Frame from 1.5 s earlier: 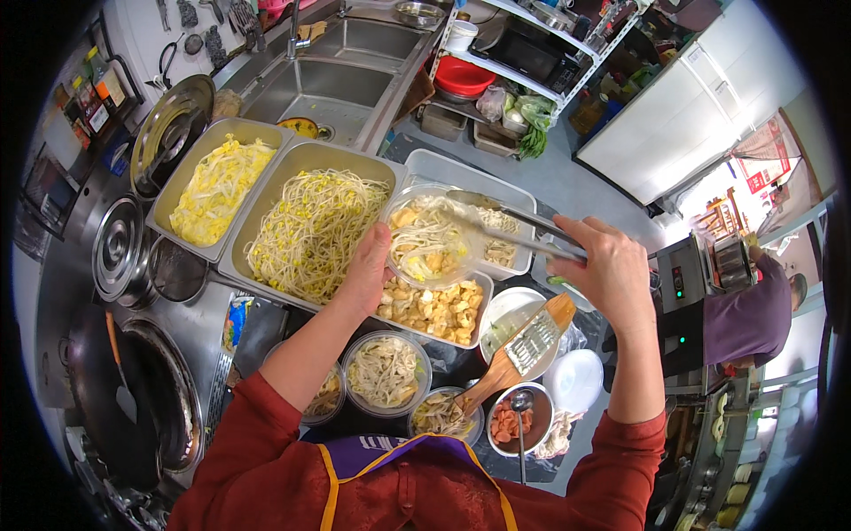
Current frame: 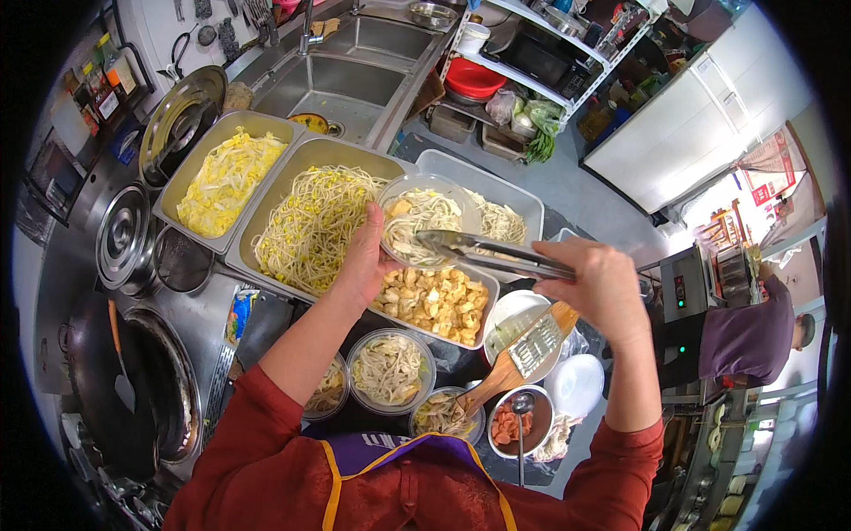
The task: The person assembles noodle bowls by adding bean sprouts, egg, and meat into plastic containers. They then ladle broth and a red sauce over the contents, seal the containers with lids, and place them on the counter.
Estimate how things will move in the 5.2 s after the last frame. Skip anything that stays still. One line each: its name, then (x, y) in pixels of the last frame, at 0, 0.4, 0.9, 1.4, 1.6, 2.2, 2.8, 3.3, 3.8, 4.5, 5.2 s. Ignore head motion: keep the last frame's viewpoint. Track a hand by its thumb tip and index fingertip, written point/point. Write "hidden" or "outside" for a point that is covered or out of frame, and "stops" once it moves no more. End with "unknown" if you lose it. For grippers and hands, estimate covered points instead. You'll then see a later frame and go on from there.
metal tongs with red grips: (495, 252) (460, 243) (453, 274) (374, 202) (344, 218) (357, 216) stops
clear plastic noodle container: (425, 223) (427, 227) (391, 241) (266, 278) (272, 323) (301, 363) (274, 336) (222, 314) (224, 338) (261, 369) (249, 353)
clear plastic noodle container: (326, 385) (326, 385) (326, 385) (326, 385) (326, 385) (326, 385) (301, 363) (255, 338) (254, 355) (311, 406) (313, 383)
clear plastic noodle container: (447, 416) (447, 416) (447, 416) (447, 416) (447, 416) (447, 416) (418, 462) (318, 410) (311, 383) stops
left hand: (370, 201)/(402, 208) (369, 203)/(403, 208) (329, 218)/(371, 221) (217, 273)/(247, 263) (226, 312)/(253, 303) (265, 340)/(290, 340) (246, 328)/(271, 326) (192, 320)/(216, 306) (186, 340)/(209, 326) (207, 360)/(237, 349) (200, 350)/(230, 339)
right hand: (546, 290)/(546, 249) (520, 275)/(514, 226) (513, 310)/(496, 261) (369, 240)/(391, 172) (338, 242)/(358, 179) (441, 448)/(432, 455) (443, 476)/(439, 465) (353, 418)/(347, 409) (354, 428)/(348, 423) (322, 424)/(321, 399) (338, 408)/(344, 371)

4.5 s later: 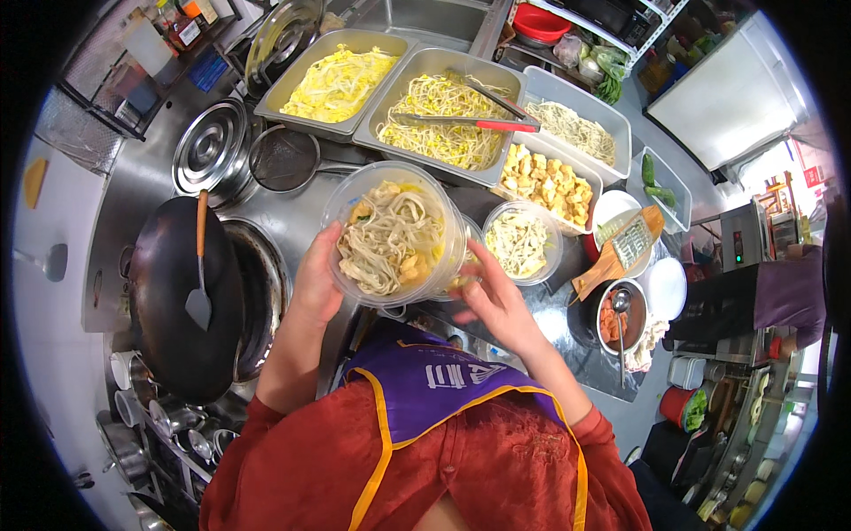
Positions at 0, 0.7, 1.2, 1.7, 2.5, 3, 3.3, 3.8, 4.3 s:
metal tongs with red grips: (471, 113) (471, 113) (471, 113) (471, 113) (559, 87) (594, 141) (624, 128) (581, 133) (619, 113)
clear plastic noodle container: (392, 235) (382, 217) (325, 213) (293, 213) (274, 229) (288, 218) (298, 213) (301, 220) (304, 211)
clear plastic noodle container: (459, 259) (457, 246) (393, 218) (343, 207) (324, 202) (345, 190) (355, 188) (361, 193) (357, 180)
left hand: (332, 224)/(364, 218) (325, 214)/(360, 205) (286, 217)/(315, 204) (258, 223)/(280, 208) (244, 237)/(264, 223) (257, 224)/(277, 210) (265, 219)/(289, 205) (269, 225)/(293, 208) (270, 218)/(295, 201)
right hand: (470, 279)/(460, 262) (483, 266)/(480, 237) (535, 264)/(524, 252) (553, 247)/(553, 245) (564, 115)/(595, 90) (607, 164)/(619, 153) (638, 159)/(649, 150) (592, 160)/(605, 147) (636, 152)/(651, 139)

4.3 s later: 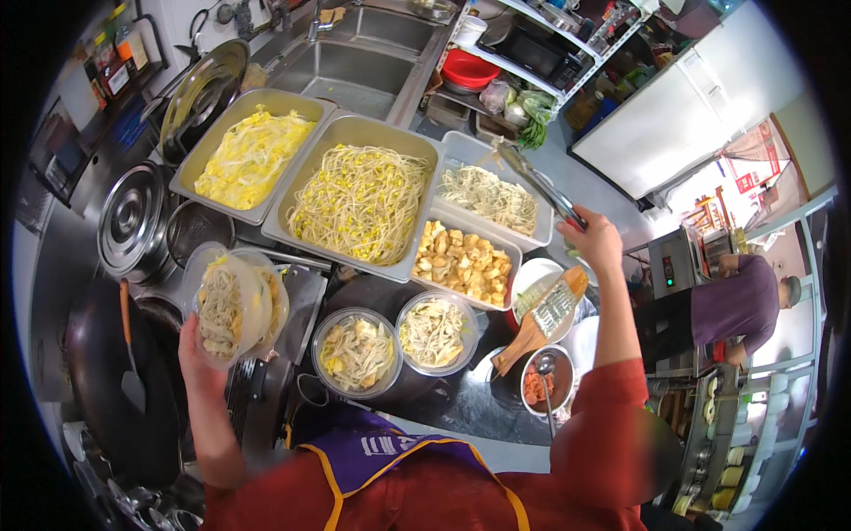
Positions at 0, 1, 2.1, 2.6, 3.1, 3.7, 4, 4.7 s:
metal tongs with red grips: (543, 186) (446, 291) (400, 196) hidden hidden hidden hidden hidden
clear plastic noodle container: (221, 307) (230, 313) (271, 248) (375, 217) (593, 459) (629, 517) outside outside
clear plastic noodle container: (265, 300) (270, 308) (317, 269) (403, 265) (578, 474) (614, 528) outside outside
clear plastic noodle container: (436, 333) (436, 333) (431, 328) (495, 427) outside outside outside outside
clear plastic noodle container: (356, 352) (356, 352) (358, 351) (433, 440) outside outside outside outside
left hand: (190, 315)/(212, 296) (194, 328)/(218, 310) (236, 248)/(255, 237) (361, 231)/(379, 220) (583, 467)/(591, 453) (638, 512)/(632, 512) outside outside
right hand: (559, 226)/(575, 209) (487, 342)/(497, 287) (388, 339)/(389, 342) (454, 428)/(460, 429) outside outside outside outside

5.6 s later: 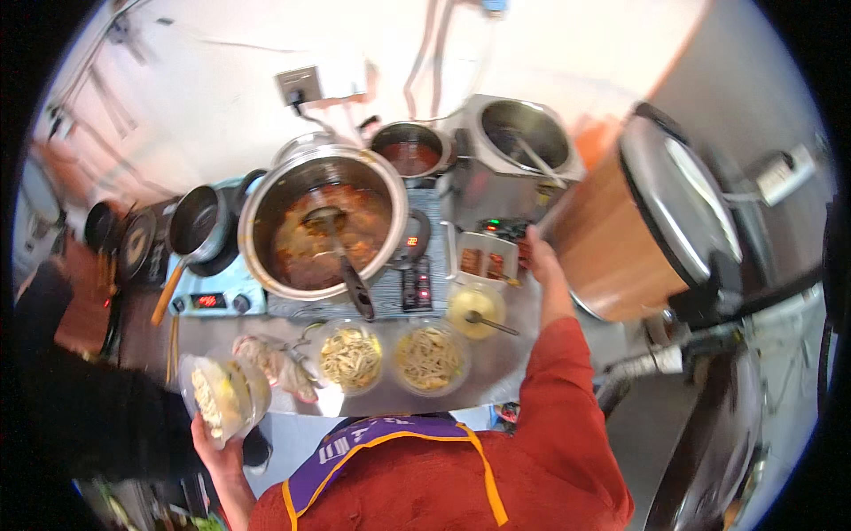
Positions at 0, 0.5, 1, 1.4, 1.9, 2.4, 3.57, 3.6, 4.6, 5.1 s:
clear plastic noodle container: (213, 400) (218, 397) (205, 410) (187, 429) (184, 418) (199, 398) (279, 352) (282, 352) (290, 349) (296, 348)
clear plastic noodle container: (249, 390) (246, 380) (223, 394) (199, 412) (199, 405) (214, 389) (306, 356) (309, 355) hidden hidden
white and pink cloth: (277, 365) (277, 365) (277, 365) (254, 363) (200, 351) stops
metal scissors: (314, 340) (314, 340) (314, 340) (314, 340) (292, 342) (215, 342) (224, 344) stops
left hand: (198, 414)/(212, 392) (202, 416)/(212, 392) (188, 426)/(200, 408) (171, 442)/(182, 425) (169, 429)/(180, 414) (177, 405)/(192, 393) (247, 349)/(268, 342) (249, 349)/(271, 342) (259, 348)/(277, 340) (262, 343)/(281, 336)
right hand: (528, 227)/(517, 239) (525, 229)/(522, 242) (333, 389)/(322, 370) (245, 377)/(236, 360) (294, 355)/(290, 344) (233, 343)/(234, 339) (316, 325)/(315, 314) (319, 321)/(318, 311) (390, 366)/(391, 361) (392, 360)/(401, 358)

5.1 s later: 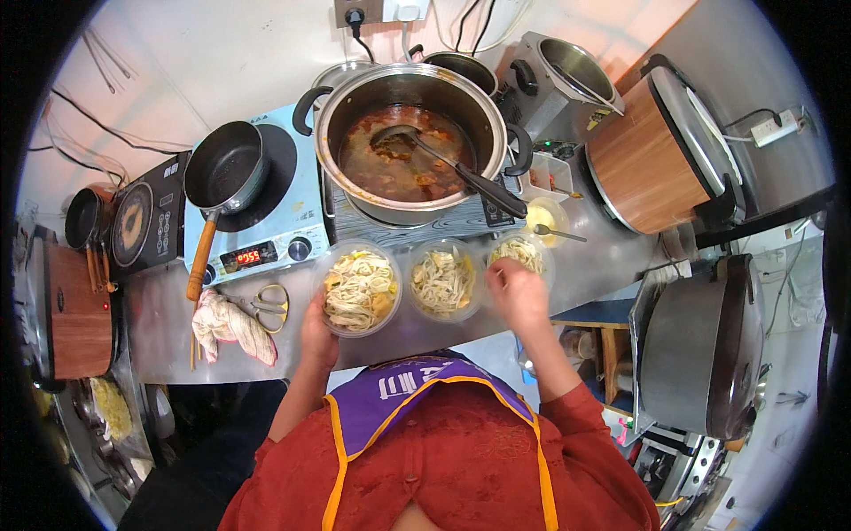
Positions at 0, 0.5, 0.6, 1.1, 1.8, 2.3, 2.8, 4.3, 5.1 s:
clear plastic noodle container: (359, 289) (311, 290) (305, 287) (295, 266) (316, 230) (321, 229) (298, 242) (308, 228) (306, 227)
black-handled ladle: (453, 165) (446, 160) (452, 170) (462, 160) (471, 171) (426, 197) (374, 201) (460, 167) (382, 201)
left hand: (317, 292)/(336, 280) (268, 300)/(292, 278) (261, 299)/(286, 276) (258, 289)/(278, 266) (273, 261)/(295, 239) (286, 254)/(300, 240) (253, 277)/(284, 252) (264, 261)/(290, 235) (266, 258)/(287, 237)
right hand: (495, 270)/(502, 267) (500, 200)/(476, 162) (518, 209)/(491, 170) (501, 171)/(495, 165) (521, 174)/(506, 185) (531, 210)/(502, 209) (483, 272)/(449, 222) (514, 171)/(502, 179) (480, 223)/(457, 198)

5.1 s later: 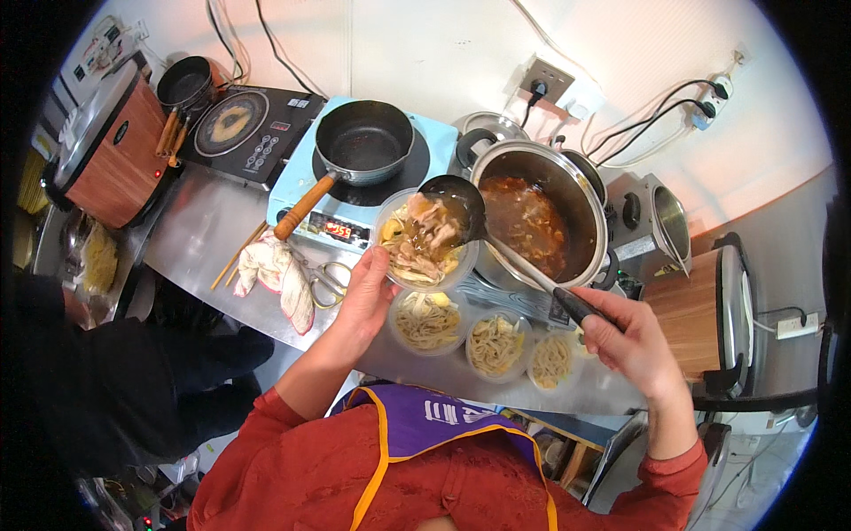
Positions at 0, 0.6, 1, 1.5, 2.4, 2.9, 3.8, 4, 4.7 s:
clear plastic noodle container: (424, 240) (413, 247) (409, 239) (415, 243) (408, 241) (417, 247) (420, 250) (424, 252) (425, 258)
black-handled ladle: (525, 267) (499, 269) (521, 263) (483, 279) (566, 253) (579, 262) (583, 265) (586, 266) (499, 269)
left hand: (378, 246)/(397, 237) (363, 252)/(384, 241) (356, 250)/(378, 238) (360, 249)/(387, 237) (355, 249)/(380, 231) (362, 250)/(391, 239) (364, 255)/(395, 242) (368, 257)/(399, 244) (370, 258)/(400, 249)
right hand: (589, 321)/(576, 294) (559, 358)/(558, 307) (576, 352)/(576, 303) (545, 358)/(543, 309) (597, 284)/(590, 277) (616, 294)/(602, 288) (619, 293)/(605, 290) (629, 297)/(615, 291) (547, 348)/(553, 304)

